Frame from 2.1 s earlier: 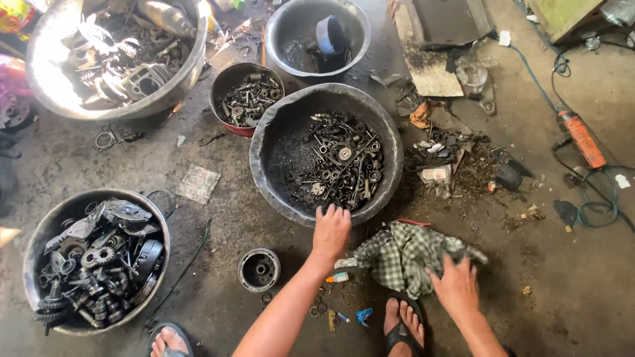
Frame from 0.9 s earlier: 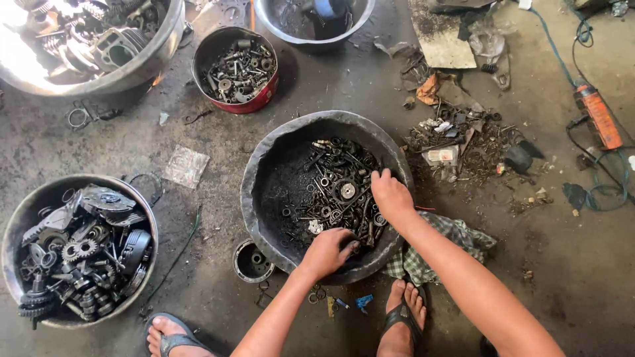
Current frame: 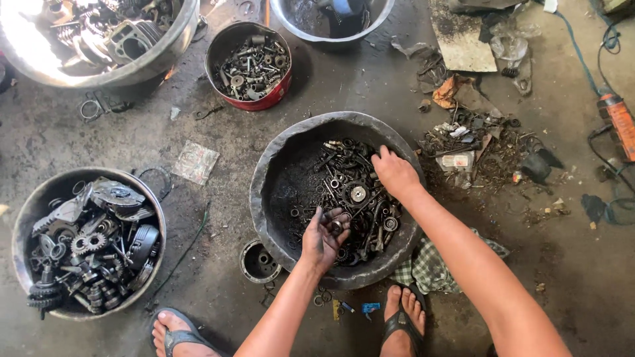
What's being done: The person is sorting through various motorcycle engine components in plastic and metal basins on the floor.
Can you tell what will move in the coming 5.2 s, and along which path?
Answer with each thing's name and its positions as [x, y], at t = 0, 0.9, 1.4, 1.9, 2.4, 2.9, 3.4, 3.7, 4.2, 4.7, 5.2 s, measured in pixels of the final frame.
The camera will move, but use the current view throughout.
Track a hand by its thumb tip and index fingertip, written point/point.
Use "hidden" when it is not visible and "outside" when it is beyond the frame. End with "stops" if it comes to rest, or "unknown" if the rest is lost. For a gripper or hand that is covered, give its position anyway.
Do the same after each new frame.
small round silver gear: [358, 194] [356, 196] [369, 178] [414, 176] hidden hidden hidden hidden hidden hidden hidden
handful of dark metal parts: [333, 226] [295, 217] [314, 180] [313, 161] [307, 162] [301, 163] [335, 251] [333, 246] [329, 236] [324, 226] [222, 148]
left hand: [318, 207]/[339, 211] [291, 204]/[293, 193] [321, 181]/[318, 172] [320, 170]/[318, 163] [322, 165]/[328, 156] [314, 164]/[306, 161] [337, 248]/[327, 241] [326, 251]/[322, 245] [326, 245]/[324, 242] [317, 213]/[325, 207] [208, 132]/[218, 126]
right hand: [384, 167]/[380, 161] [357, 201]/[358, 190] [370, 188]/[379, 180] [402, 174]/[403, 172] [375, 203]/[379, 194] [385, 203]/[386, 190] [394, 193]/[398, 189] [429, 173]/[427, 172] [391, 188]/[393, 183] [338, 228]/[340, 214] [360, 231]/[355, 224]

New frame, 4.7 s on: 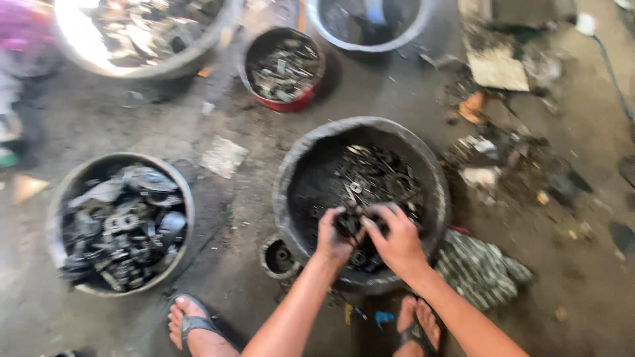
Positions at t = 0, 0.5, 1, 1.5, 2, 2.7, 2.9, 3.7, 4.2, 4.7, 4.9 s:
handful of dark metal parts: [348, 223] [257, 140] hidden hidden hidden hidden hidden hidden hidden hidden hidden
bunch of metal springs and rings: hidden hidden hidden hidden hidden hidden [346, 218] [358, 226] [397, 253] [415, 237] [411, 240]
left hand: [342, 210]/[351, 205] [246, 124]/[255, 119] [227, 92]/[240, 90] [358, 229]/[362, 220] [354, 225]/[360, 222] [353, 222]/[351, 220] [341, 206]/[345, 213] [358, 217]/[360, 220] [403, 262]/[402, 250] [357, 221]/[354, 213] [355, 226]/[348, 217]
right hand: [363, 227]/[366, 213] [384, 232]/[379, 225] [385, 229]/[383, 224] [403, 230]/[402, 224] [399, 222]/[397, 216] [370, 206]/[374, 199] [371, 213]/[382, 204] [391, 225]/[393, 231] [400, 233]/[400, 236] [429, 220]/[413, 225] [422, 221]/[409, 229]

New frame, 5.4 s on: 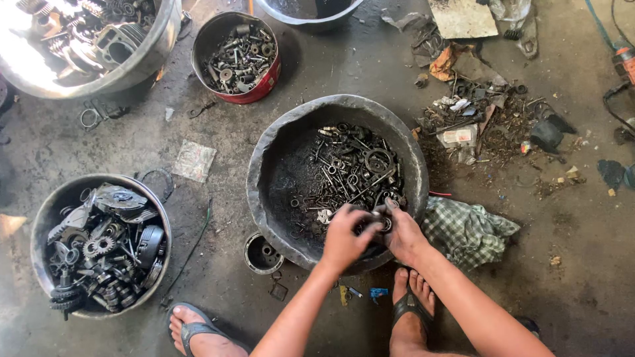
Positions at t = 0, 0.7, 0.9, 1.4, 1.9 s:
left hand: [372, 222]/[362, 215] [332, 180]/[328, 177] [327, 189]/[327, 185] [338, 205]/[335, 191] [334, 209]/[333, 194]
right hand: [387, 200]/[378, 210] [398, 195]/[380, 198] [402, 193]/[378, 196] [399, 196]/[378, 195] [385, 211]/[377, 198]

